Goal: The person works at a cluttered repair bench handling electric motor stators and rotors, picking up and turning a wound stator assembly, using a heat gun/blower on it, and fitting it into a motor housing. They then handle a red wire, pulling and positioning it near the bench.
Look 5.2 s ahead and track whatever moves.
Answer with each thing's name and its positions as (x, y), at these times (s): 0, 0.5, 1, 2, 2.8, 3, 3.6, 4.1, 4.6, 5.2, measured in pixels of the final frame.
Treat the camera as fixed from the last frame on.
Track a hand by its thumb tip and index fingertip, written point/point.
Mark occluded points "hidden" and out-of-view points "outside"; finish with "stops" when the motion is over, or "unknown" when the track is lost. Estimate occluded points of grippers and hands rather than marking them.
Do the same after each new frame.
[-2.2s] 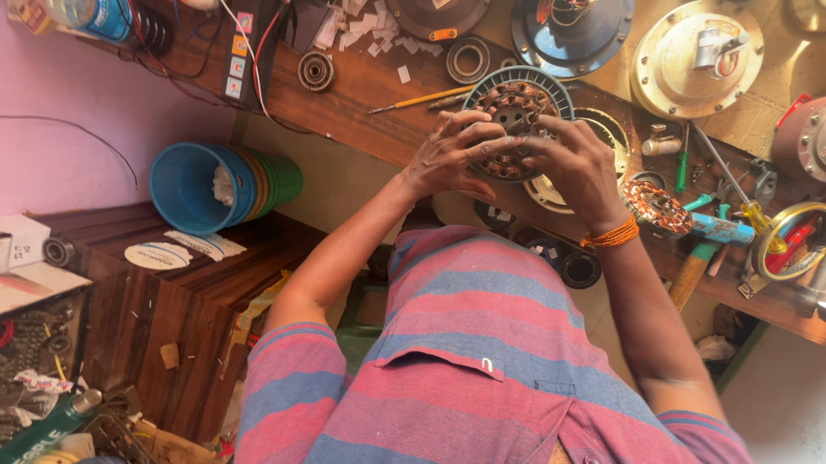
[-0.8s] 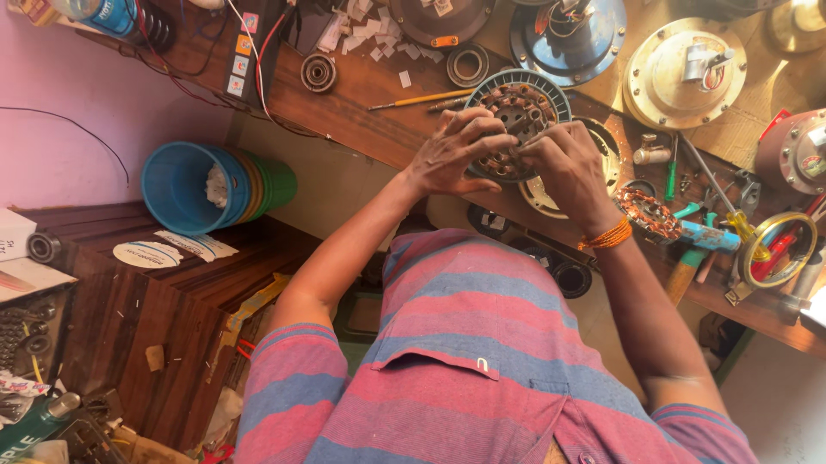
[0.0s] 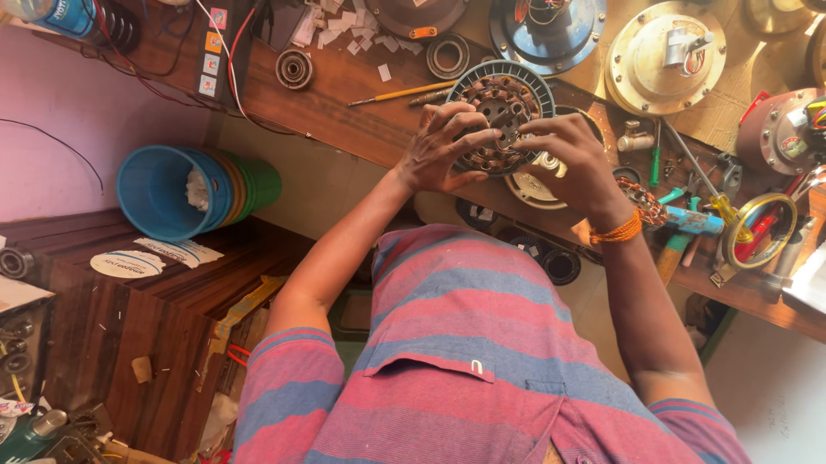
right hand: (526, 169)/(522, 146) (539, 139)/(532, 125) (524, 159)/(520, 135) (507, 160)/(498, 146) (491, 174)/(497, 148) (512, 166)/(498, 157) (504, 177)/(509, 149) (513, 166)/(501, 151) (515, 173)/(501, 154) (510, 177)/(498, 161)

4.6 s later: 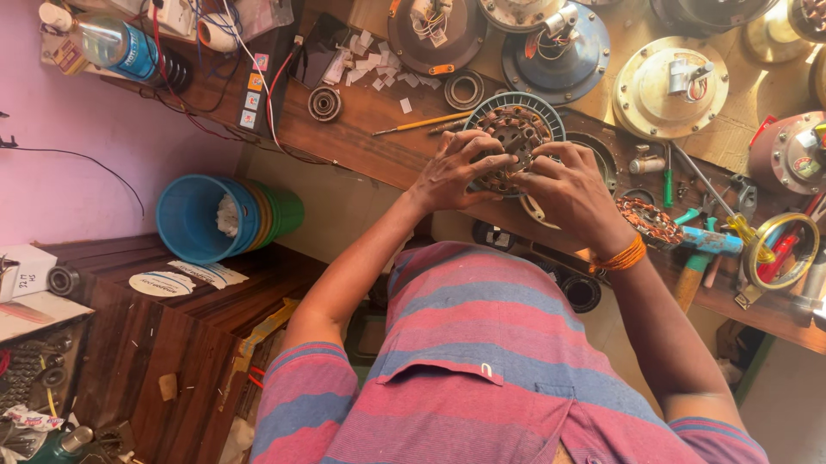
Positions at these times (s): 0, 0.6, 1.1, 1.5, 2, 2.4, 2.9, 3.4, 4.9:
left hand: (497, 200)/(513, 158) (502, 200)/(515, 166) (490, 170)/(489, 159) (486, 168)/(475, 160) (501, 140)/(499, 127) (429, 122)/(429, 119) (485, 207)/(487, 196) (483, 218)/(483, 207) (412, 278)/(409, 270)
right hand: (527, 198)/(513, 179) (522, 202)/(510, 186) (572, 178)/(569, 168) (588, 159)/(588, 152) (600, 172)/(595, 172) (538, 204)/(528, 201) (571, 192)/(597, 151) (482, 191)/(541, 121) (532, 370)/(524, 378)

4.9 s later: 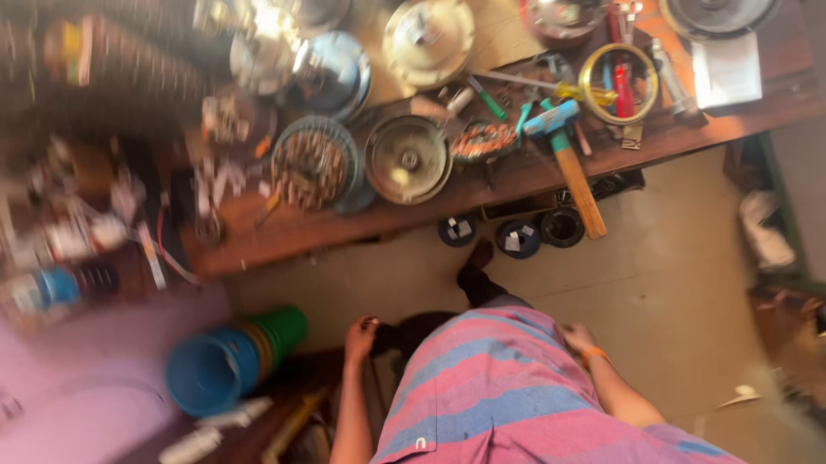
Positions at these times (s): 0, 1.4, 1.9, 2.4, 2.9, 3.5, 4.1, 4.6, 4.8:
small white capacitor with leads: (460, 99) (468, 81) (451, 212) (274, 202) (257, 202) stops
red test lead wire: hidden hidden hidden hidden hidden (205, 311) (237, 311) (297, 343) (300, 374)
left hand: (382, 310)/(380, 305) (396, 352)/(395, 352) (320, 313)/(321, 316) (276, 324)/(279, 325) (200, 306)/(201, 304) (233, 321)/(231, 328) (270, 301)/(294, 296) (224, 325)/(244, 315) (199, 346)/(212, 340)
right hand: (546, 320)/(549, 331) (478, 78)/(481, 74) (488, 212)/(486, 202) (316, 202)/(316, 192) (441, 325)/(445, 322) (421, 347)/(422, 343) (371, 339)/(371, 335) (449, 296)/(458, 292) (552, 375)/(547, 366)

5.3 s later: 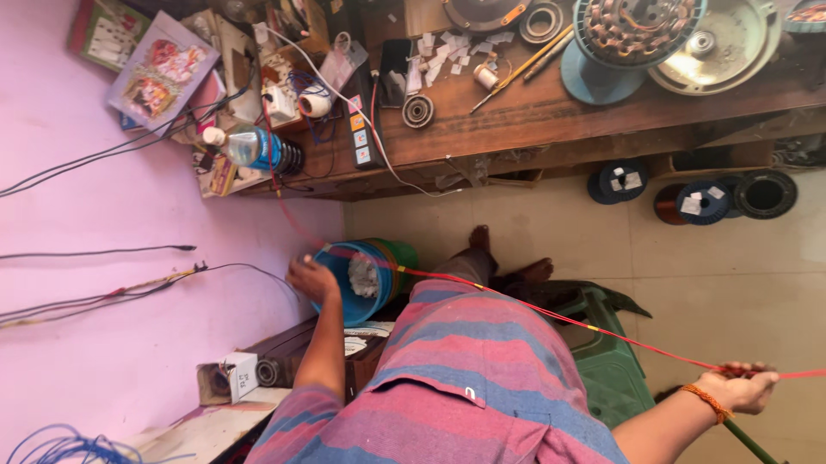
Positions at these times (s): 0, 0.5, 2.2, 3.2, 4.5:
small white capacitor with leads: (485, 76) (490, 76) (520, 110) stops
red test lead wire: (480, 286) (611, 342) (491, 235) (558, 268) (490, 238)
left hand: (309, 248)/(299, 249) (508, 88)/(475, 51) (273, 39)/(261, 37) (560, 198)/(576, 186) (497, 173)/(497, 172)
right hand: (793, 371)/(778, 362) (752, 361)/(770, 354) (821, 367)/(801, 361) (636, 227)/(643, 221) (589, 191)/(594, 188)

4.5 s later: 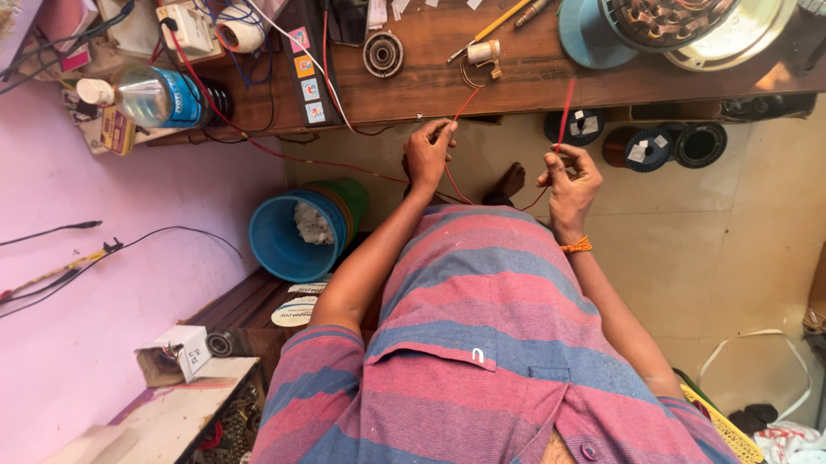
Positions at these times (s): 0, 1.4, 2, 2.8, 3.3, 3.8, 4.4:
red test lead wire: (445, 196) (453, 183) (374, 158) (370, 156) (366, 153) (368, 155) (373, 152)
right hand: (547, 155)/(551, 150) (505, 134)/(513, 136) (500, 130)/(508, 132) stops

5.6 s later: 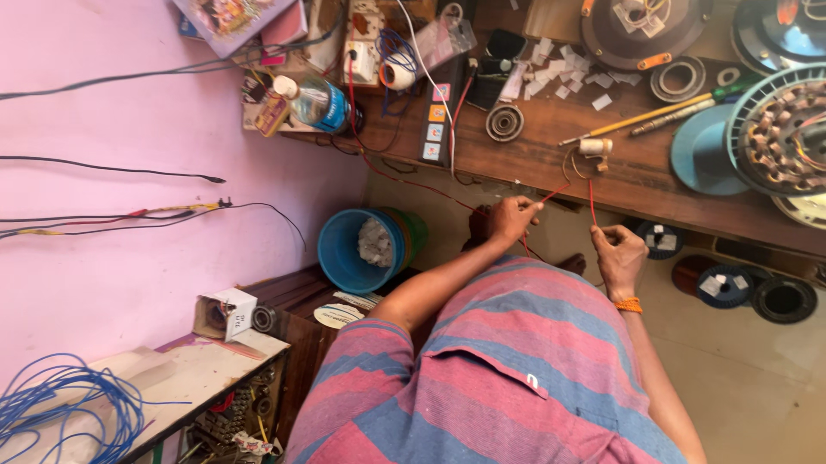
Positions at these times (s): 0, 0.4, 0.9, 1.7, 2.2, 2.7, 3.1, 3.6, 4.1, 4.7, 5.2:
red test lead wire: (462, 204) (474, 207) (475, 208) (473, 207) (473, 205) (474, 210) (479, 204) (482, 203) (476, 210) (478, 209) (482, 203)
right hand: (593, 223)/(599, 229) (595, 225)/(600, 232) (605, 223)/(606, 231) (599, 227)/(600, 227) (598, 230)/(599, 230) (596, 235)/(596, 237) (613, 243)/(610, 245) (609, 243)/(606, 247) (595, 228)/(594, 236) stops

